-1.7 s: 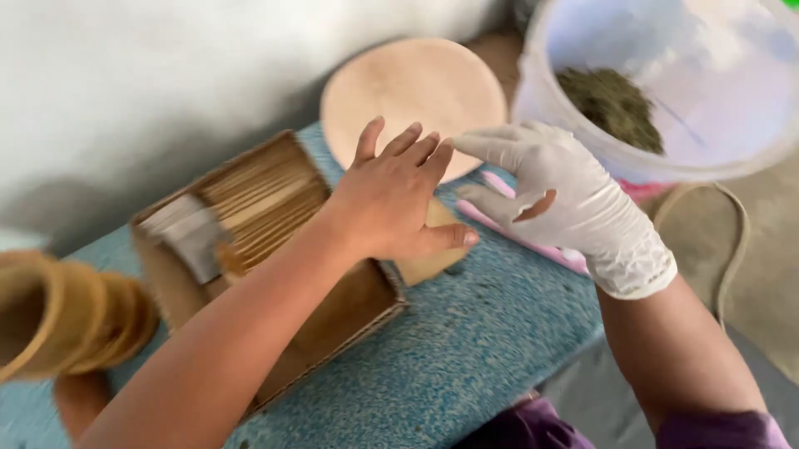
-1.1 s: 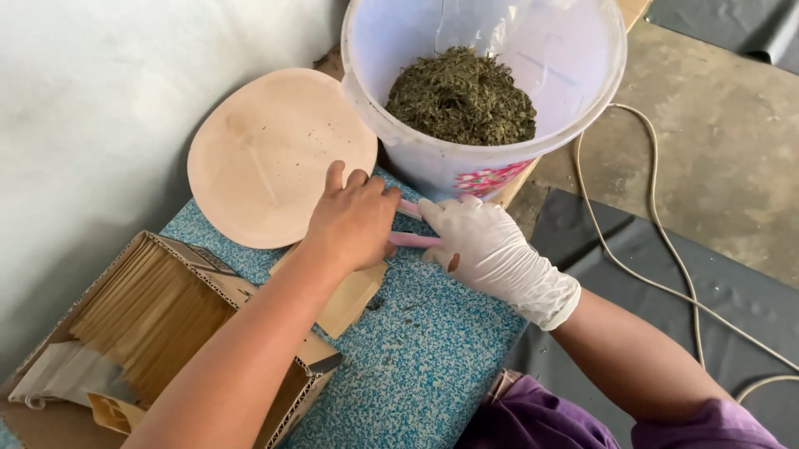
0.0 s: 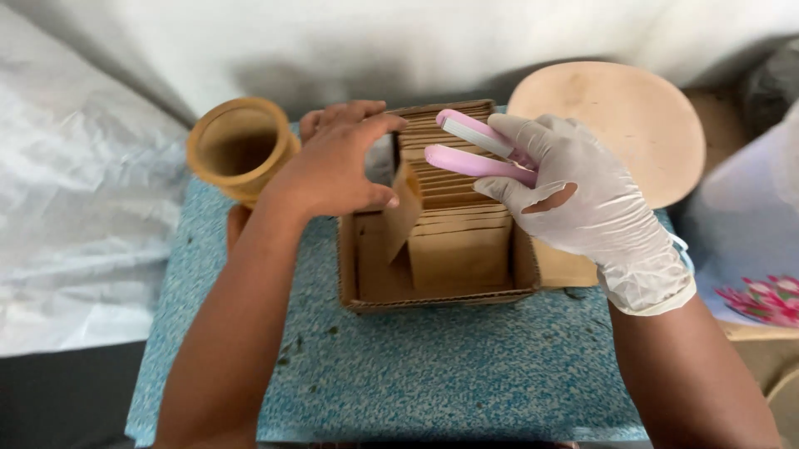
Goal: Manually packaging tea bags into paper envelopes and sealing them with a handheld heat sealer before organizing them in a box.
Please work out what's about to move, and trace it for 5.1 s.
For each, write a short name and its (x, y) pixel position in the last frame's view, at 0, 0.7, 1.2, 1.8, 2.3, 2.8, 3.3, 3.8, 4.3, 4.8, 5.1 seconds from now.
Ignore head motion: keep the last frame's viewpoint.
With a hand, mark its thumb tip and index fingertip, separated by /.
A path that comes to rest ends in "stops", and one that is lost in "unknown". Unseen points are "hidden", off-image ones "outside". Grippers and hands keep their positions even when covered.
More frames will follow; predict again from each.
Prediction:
pink handheld heat sealer: (493, 153) (439, 172) (432, 170) (409, 148) (420, 149) (418, 145) (419, 143) (418, 145) (416, 157) (412, 158) (411, 148)
brown paper envelope: (403, 212) (385, 198) (391, 199) (384, 177) (389, 183) (384, 179) (388, 182) (387, 182) (387, 175) (387, 188) (389, 175)
left hand: (395, 201)/(404, 126) (369, 171)/(358, 176) (373, 164)/(364, 175) (372, 153)/(361, 164) (385, 154)/(359, 131) (379, 145)/(351, 130) (385, 151)/(354, 135) (385, 151)/(357, 135) (398, 165)/(381, 125) (402, 169)/(391, 135) (404, 162)/(390, 124)
right hand: (490, 178)/(487, 146) (436, 192)/(441, 187) (426, 178)/(420, 156) (412, 151)/(400, 152) (420, 155)/(409, 144) (420, 152)/(409, 145) (422, 149)/(408, 149) (422, 149)/(408, 148) (418, 153)/(406, 162) (415, 156)/(398, 164) (416, 149)/(401, 161)

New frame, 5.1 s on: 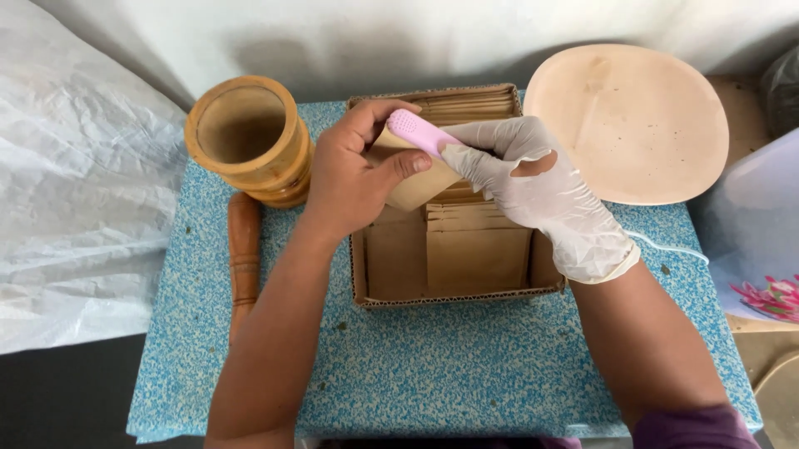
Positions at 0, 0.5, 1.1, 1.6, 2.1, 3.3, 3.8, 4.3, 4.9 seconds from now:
pink handheld heat sealer: (443, 142) (442, 141) (444, 149) (451, 162) (450, 163) (439, 160) (433, 166) (434, 158) (436, 149)
brown paper envelope: (413, 170) (415, 169) (420, 181) (426, 185) (424, 189) (412, 196) (414, 190) (411, 193) (412, 181)
left hand: (431, 156)/(416, 114) (432, 154)/(417, 112) (438, 161)/(442, 146) (438, 175)/(434, 139) (421, 171)/(429, 133) (438, 182)/(425, 116) (443, 188)/(422, 153) (426, 175)/(418, 129) (415, 154)/(406, 132)
right hand: (446, 143)/(427, 155) (446, 144)/(424, 139) (450, 151)/(485, 192) (461, 141)/(487, 196) (453, 137)/(499, 196) (448, 136)/(486, 195) (444, 142)/(480, 203) (446, 134)/(482, 196) (443, 129)/(495, 177)

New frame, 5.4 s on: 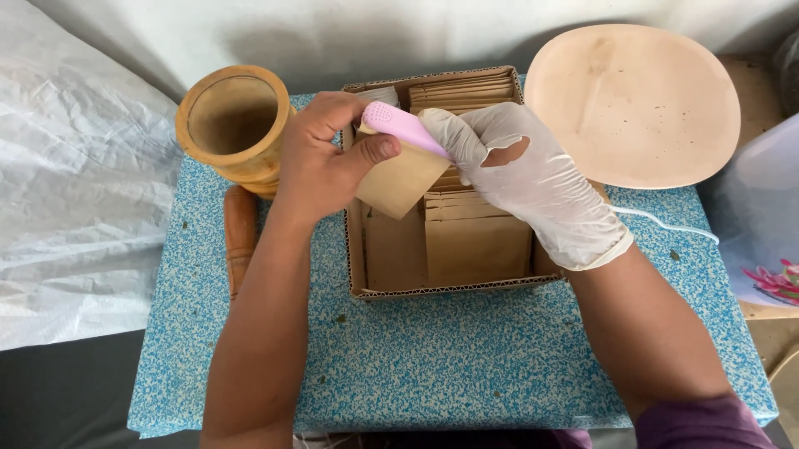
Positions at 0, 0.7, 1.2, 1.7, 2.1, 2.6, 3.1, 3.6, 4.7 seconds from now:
right hand: (429, 115)/(485, 160) (428, 112)/(477, 174) stops

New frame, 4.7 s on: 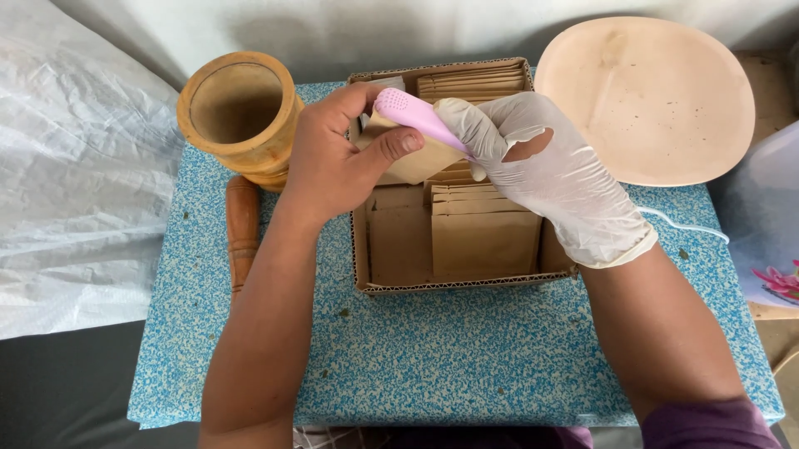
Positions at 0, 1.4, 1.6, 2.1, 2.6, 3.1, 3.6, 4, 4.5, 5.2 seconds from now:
pink handheld heat sealer: (434, 125) (434, 126) (434, 125) (434, 125) (434, 125) (434, 124) (440, 121) (442, 115) (476, 86) (463, 97)
brown paper envelope: (412, 155) (412, 155) (412, 156) (412, 156) (412, 156) (411, 161) (417, 154) (412, 149) (410, 149) (431, 164)
left hand: (419, 135)/(409, 101) (420, 134)/(409, 101) (420, 134)/(409, 103) (420, 134)/(409, 102) (420, 134)/(409, 103) (419, 139)/(407, 107) (406, 151)/(389, 94) (393, 140)/(380, 86) (398, 134)/(387, 90) (446, 203)/(402, 81)
right hand: (444, 101)/(489, 169) (444, 102)/(489, 170) (442, 103)/(494, 167) (443, 101)/(490, 172) (444, 100)/(489, 170) (445, 101)/(491, 166) (452, 101)/(489, 170) (452, 94)/(486, 167) (429, 143)/(457, 97) (458, 144)/(447, 123)

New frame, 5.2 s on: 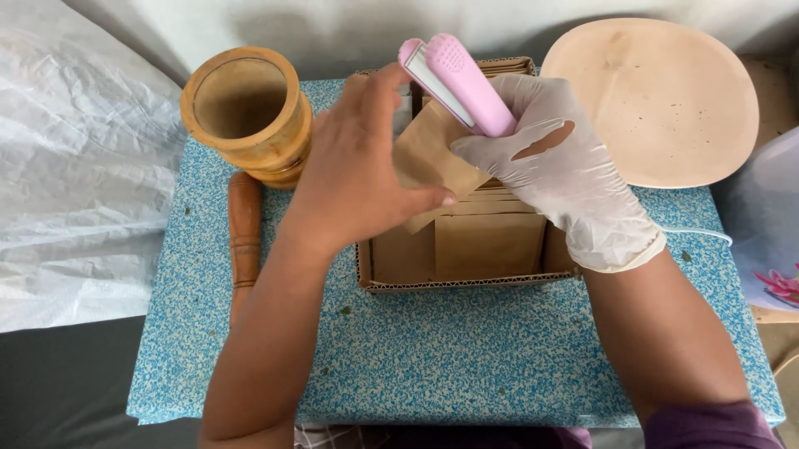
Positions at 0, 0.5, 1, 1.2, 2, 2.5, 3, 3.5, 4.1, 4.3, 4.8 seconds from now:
pink handheld heat sealer: (472, 95) (454, 112) (478, 98) (497, 100) (613, 130) outside (789, 234) (717, 241) (727, 248) (722, 253) (722, 224)
brown paper envelope: (437, 162) (440, 179) (441, 198) (484, 172) stops
left hand: (451, 202)/(411, 78) (458, 215)/(418, 129) (442, 232)/(414, 108) (445, 199)/(394, 75) (545, 115)/(570, 78) (746, 175)/(797, 117) (730, 210)/(776, 172) (677, 227)/(701, 198) (667, 242)/(715, 198) (665, 247)/(711, 202) (660, 222)/(710, 178)
right hand: (466, 142)/(454, 122) (454, 158)/(451, 139) (467, 147)/(466, 117) (496, 158)/(482, 112) (587, 169)/(575, 108) (779, 246)/outside (768, 271)/(798, 241) (688, 268)/(732, 222) (688, 271)/(728, 228) (689, 270)/(722, 232) (688, 233)/(732, 202)

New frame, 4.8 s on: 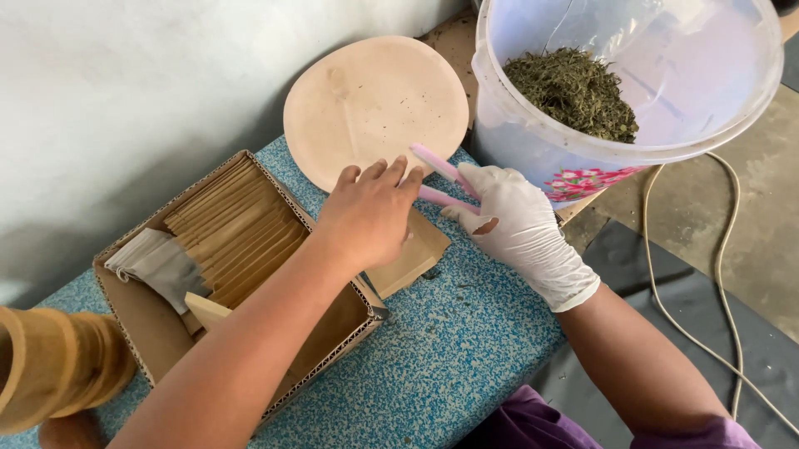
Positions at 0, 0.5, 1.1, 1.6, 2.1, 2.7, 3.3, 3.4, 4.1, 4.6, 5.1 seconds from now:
pink handheld heat sealer: (462, 192) (468, 194) (450, 215) stops
brown paper envelope: (206, 312) (206, 312) (206, 312) (206, 312) (207, 346) (275, 317) (269, 305) (268, 307) hidden hidden hidden
small stack of brown paper envelopes: (330, 329) (330, 329) (330, 329) (330, 329) (330, 329) (330, 329) (330, 329) (330, 329) (289, 313) (286, 306) (278, 313)
left hand: (407, 230)/(421, 171) (413, 230)/(427, 177) (271, 259)/(263, 205) (186, 371)/(123, 296) (173, 363)/(161, 327) (274, 353)/(239, 333) (269, 375)/(240, 352) (263, 375)/(242, 357) (245, 354)/(235, 333) (239, 355)/(218, 339) (229, 354)/(195, 340)
right hand: (446, 214)/(463, 168) (449, 227)/(470, 169) (300, 243)/(292, 193) (189, 347)/(161, 283) (208, 329)/(181, 282) (313, 321)/(309, 285) (328, 308)/(315, 282) (330, 308)/(314, 281) (313, 298)/(305, 282) (320, 297)/(311, 271) (278, 319)/(258, 284)

